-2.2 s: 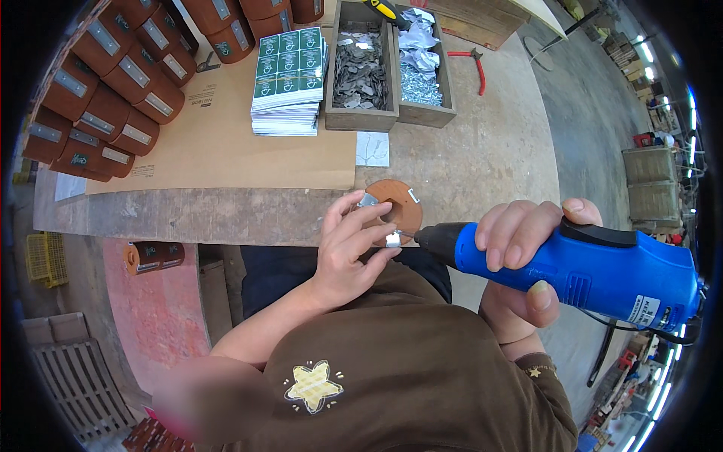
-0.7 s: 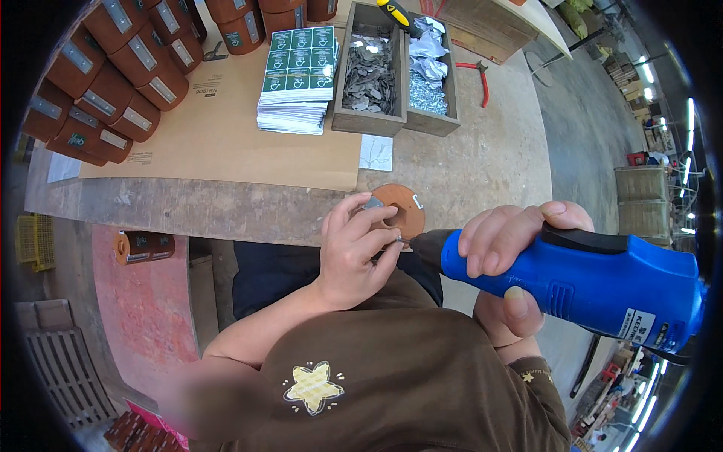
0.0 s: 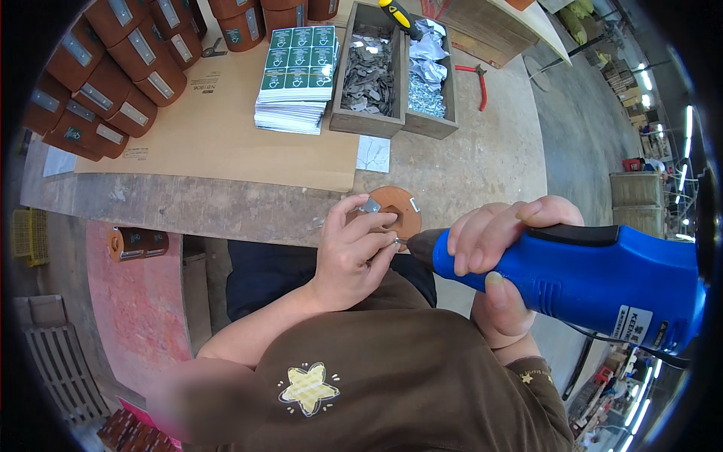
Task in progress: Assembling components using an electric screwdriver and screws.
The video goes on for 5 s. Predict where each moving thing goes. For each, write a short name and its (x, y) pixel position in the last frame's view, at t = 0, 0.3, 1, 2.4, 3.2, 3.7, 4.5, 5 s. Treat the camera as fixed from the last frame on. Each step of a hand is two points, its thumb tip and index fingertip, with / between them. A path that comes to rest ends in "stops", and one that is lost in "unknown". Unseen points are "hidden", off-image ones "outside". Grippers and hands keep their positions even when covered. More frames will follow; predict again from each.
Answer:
blue electric screwdriver: (561, 275) (560, 256) (544, 257) (563, 241) (578, 242) (578, 242) (591, 269) (595, 261)
small silver metal clip: (394, 242) (391, 247) (393, 248) (391, 242) (374, 242) hidden hidden (352, 207)
left hand: (391, 245)/(389, 239) (393, 253)/(389, 238) (392, 258)/(390, 239) (390, 256)/(390, 232) (391, 258)/(391, 227) (342, 226)/(368, 219) (419, 98)/(417, 100) (448, 104)/(450, 97)
right hand: (480, 288)/(534, 206) (479, 277)/(519, 184) (469, 303)/(509, 192) (545, 253)/(570, 168) (576, 250)/(591, 192) (573, 249)/(588, 192) (588, 273)/(606, 226) (604, 266)/(619, 220)

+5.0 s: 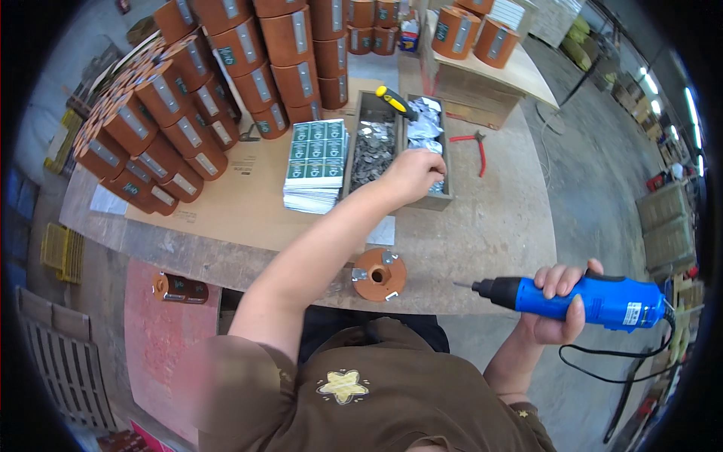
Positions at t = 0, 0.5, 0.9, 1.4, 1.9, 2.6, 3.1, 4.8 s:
blue electric screwdriver: (571, 299) (556, 294) (543, 310) (535, 313) (555, 310) (571, 311) (569, 313) (556, 315)
small silver metal clip: (358, 275) (358, 275) (358, 275) (358, 275) (358, 275) (358, 275) (358, 275) (402, 264)
small silver screw: hidden (407, 270) (411, 271) (415, 273) (420, 276) (440, 278) (439, 281) (422, 288)
left hand: (438, 178)/(439, 171) (400, 275)/(402, 269) (392, 287)/(395, 280) (405, 297)/(404, 287) (335, 177)/(332, 166) (372, 180)/(377, 171) (370, 179)/(371, 173) (377, 300)/(386, 294)
right hand: (578, 303)/(596, 254) (584, 314)/(606, 238) (561, 337)/(596, 247) (551, 337)/(584, 250) (585, 336)/(617, 261) (589, 331)/(617, 266) (587, 333)/(615, 268) (575, 335)/(603, 264)

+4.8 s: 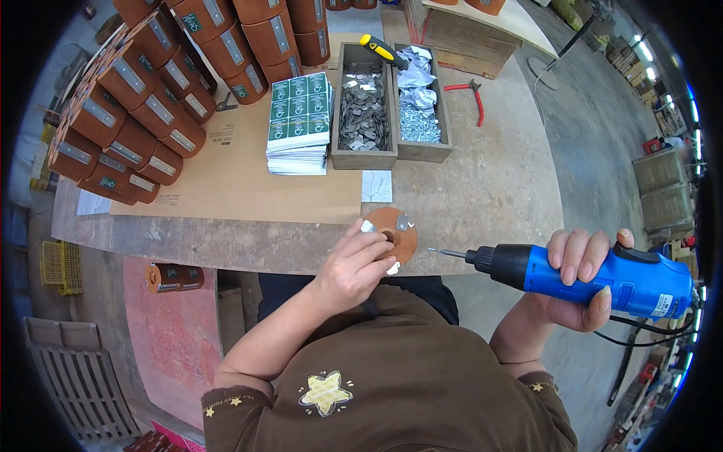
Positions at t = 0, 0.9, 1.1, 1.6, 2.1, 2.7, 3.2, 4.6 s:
blue electric screwdriver: (584, 278) (572, 278) (565, 278) (557, 274) (546, 263) (531, 267) (510, 274) (518, 256)
small silver screw: (433, 250) (413, 258) (406, 258) (397, 259) (381, 259) hidden hidden hidden
right hand: (606, 301)/(631, 222) (590, 303)/(617, 213) (581, 305)/(612, 213) (566, 301)/(597, 208) (529, 287)/(552, 190) (447, 289)/(487, 197) (428, 294)/(465, 204) (428, 269)/(460, 195)

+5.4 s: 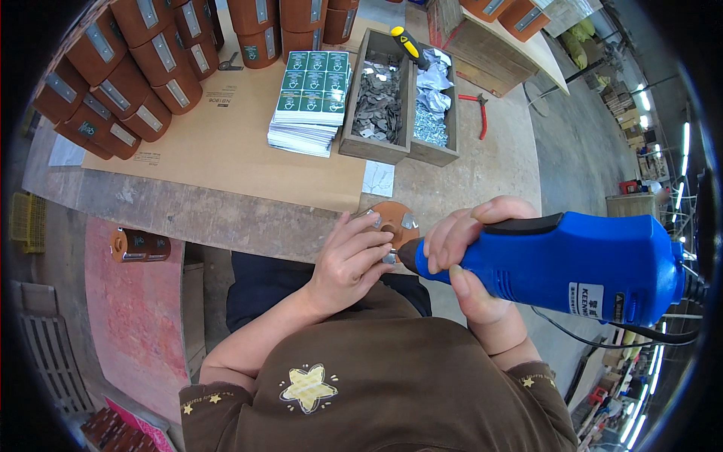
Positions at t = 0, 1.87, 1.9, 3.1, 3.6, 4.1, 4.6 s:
blue electric screwdriver: (544, 262) (552, 249) (553, 250) (503, 223) (483, 218) stops
brown cylinder with metal strips: (391, 232) (388, 231) (388, 231) (387, 239) (144, 7) hidden hidden
small silver metal clip: (408, 220) (407, 223) (407, 223) (409, 234) outside hidden hidden
small silver metal clip: (390, 258) (385, 256) (385, 256) (380, 260) (110, 38) hidden hidden
left hand: (385, 266)/(386, 250) (381, 272)/(383, 259) (382, 272)/(383, 258) (378, 268)/(386, 240) (152, 49)/(121, 3) unknown
right hand: (444, 279)/(485, 204) (546, 249)/(556, 207) (546, 249)/(556, 207) (506, 214)/(506, 198) (488, 207)/(484, 201) (487, 211)/(483, 207) (486, 212)/(481, 209)

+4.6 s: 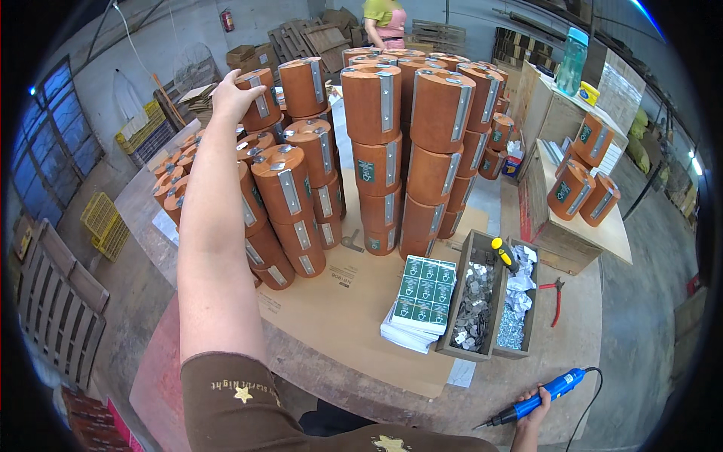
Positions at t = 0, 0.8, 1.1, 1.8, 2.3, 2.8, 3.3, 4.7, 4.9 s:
blue electric screwdriver: (539, 398) (545, 388) (544, 390) (537, 395) (534, 396) (534, 395) hidden (596, 409) (587, 424)
brown cylinder with metal strips: (225, 349) (225, 349) (223, 347) (251, 375) (467, 421) (465, 411) stops
left hand: (262, 85)/(240, 73) (200, 349)/(184, 343) (239, 350)/(205, 333) (256, 389)/(207, 348) (456, 435)/(482, 397) (479, 405)/(498, 358) (497, 322)/(499, 320) (473, 403)/(480, 397) (471, 404)/(477, 403)
right hand: (544, 389)/(541, 385) (552, 374)/(549, 375) (554, 375)/(550, 376) (544, 383)/(540, 383) (539, 385)/(536, 381) (537, 387)/(535, 381) unknown

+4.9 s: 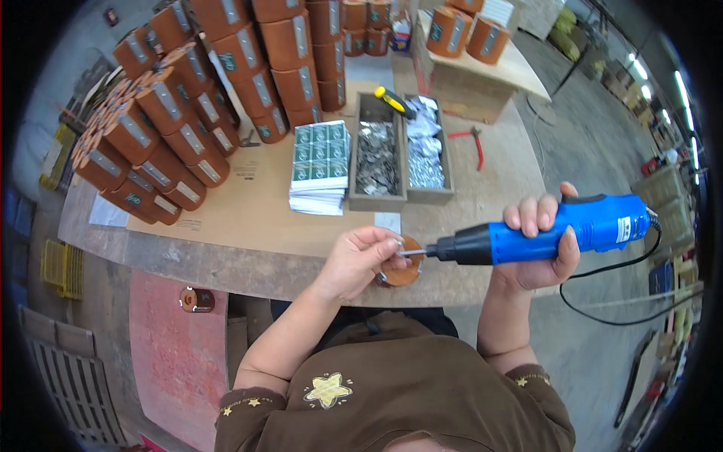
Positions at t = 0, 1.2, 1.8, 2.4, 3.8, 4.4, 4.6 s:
blue electric screwdriver: (544, 234) (553, 265) (554, 267) (569, 270) (561, 268) (556, 267) (549, 267)
small silver metal clip: hidden hidden hidden hidden (384, 273) (404, 279) (406, 282)
small silver screw: (399, 245) (404, 263) (414, 271) (432, 268) (428, 272) (427, 274) (421, 276)
left hand: (391, 242)/(399, 242) (397, 254)/(400, 266) (406, 267)/(411, 271) (386, 188)/(391, 175) (376, 283)/(394, 261) (402, 291)/(404, 270) (401, 292)/(404, 275)
right hand: (574, 235)/(570, 179) (564, 294)/(585, 212) (567, 295)/(587, 218) (591, 289)/(603, 224) (582, 279)/(588, 218) (569, 278)/(577, 216) (552, 278)/(563, 216)

